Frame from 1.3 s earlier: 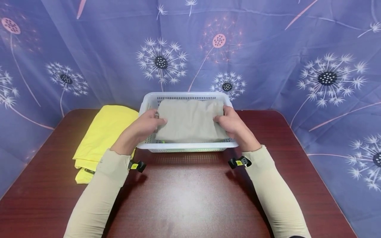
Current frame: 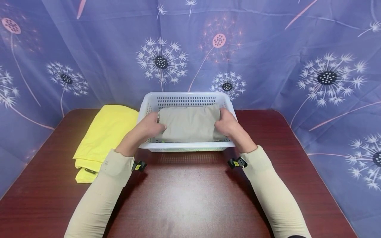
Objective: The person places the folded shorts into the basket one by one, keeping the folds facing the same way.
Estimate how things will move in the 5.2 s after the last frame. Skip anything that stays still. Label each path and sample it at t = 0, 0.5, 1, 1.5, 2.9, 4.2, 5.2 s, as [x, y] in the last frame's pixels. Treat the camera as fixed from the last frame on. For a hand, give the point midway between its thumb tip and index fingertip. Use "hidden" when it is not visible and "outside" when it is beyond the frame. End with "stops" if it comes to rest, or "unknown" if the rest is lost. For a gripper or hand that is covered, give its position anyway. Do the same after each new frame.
left hand: [167, 123] [166, 125] [164, 127] [164, 123] [149, 123] [127, 127] [127, 130]
right hand: [220, 118] [221, 117] [219, 118] [217, 118] [218, 128] [219, 140] [218, 145]

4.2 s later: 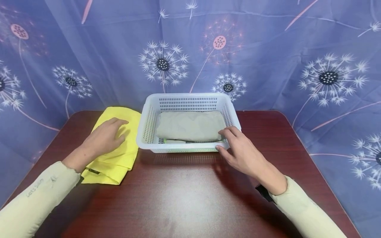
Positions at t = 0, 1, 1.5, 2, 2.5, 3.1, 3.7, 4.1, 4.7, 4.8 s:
folded yellow shorts: [112, 143] [112, 143] [112, 143] [112, 145] [111, 147] [109, 153] [108, 158] [107, 161] [105, 166] [104, 168]
left hand: [129, 128] [130, 132] [129, 134] [128, 137] [126, 139] [123, 142] [120, 145] [119, 148] [116, 152] [116, 153]

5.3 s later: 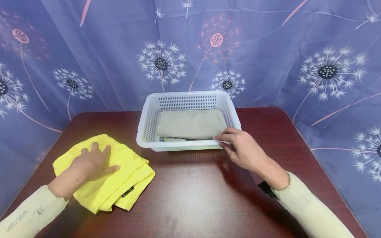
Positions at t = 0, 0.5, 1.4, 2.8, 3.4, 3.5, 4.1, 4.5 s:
folded yellow shorts: [104, 171] [104, 177] [105, 185] [111, 191] [112, 191] [113, 192] [117, 194] [122, 195]
left hand: [115, 157] [114, 162] [114, 167] [110, 175] [106, 189] [107, 189] [118, 182] [124, 182]

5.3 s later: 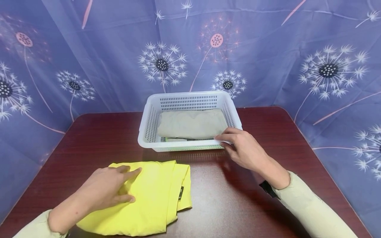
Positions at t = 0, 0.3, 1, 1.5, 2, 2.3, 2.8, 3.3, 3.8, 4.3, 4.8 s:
folded yellow shorts: [139, 196] [143, 197] [154, 196] [162, 196] [170, 195] [174, 195] [181, 194] [188, 193] [195, 192] stops
left hand: [140, 185] [144, 185] [154, 184] [161, 184] [168, 184] [173, 183] [179, 182] [186, 181] [192, 180] stops

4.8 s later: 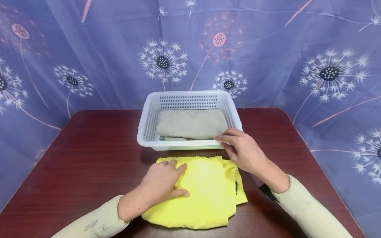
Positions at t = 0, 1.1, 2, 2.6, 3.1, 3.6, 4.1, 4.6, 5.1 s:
left hand: [189, 180] [181, 174] [160, 166] [159, 168] [158, 171] [160, 174] [161, 177] [161, 181] [161, 181]
right hand: [221, 142] [231, 148] [236, 157] [231, 161] [230, 168] [227, 170] [226, 173] [224, 170] [222, 174]

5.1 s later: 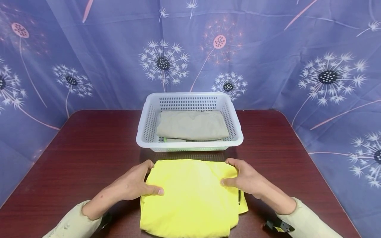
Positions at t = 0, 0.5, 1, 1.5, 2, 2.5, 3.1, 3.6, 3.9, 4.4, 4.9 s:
folded yellow shorts: [192, 198] [192, 199] [193, 199] [194, 197] [195, 192] [196, 180] [195, 165] [196, 153] [195, 145] [192, 133] [194, 124]
left hand: [161, 182] [162, 183] [164, 182] [166, 179] [163, 172] [162, 157] [160, 143] [160, 131] [161, 125] [160, 116] [161, 111]
right hand: [222, 175] [223, 179] [225, 178] [227, 175] [228, 166] [230, 156] [230, 141] [230, 128] [228, 122] [226, 111] [226, 106]

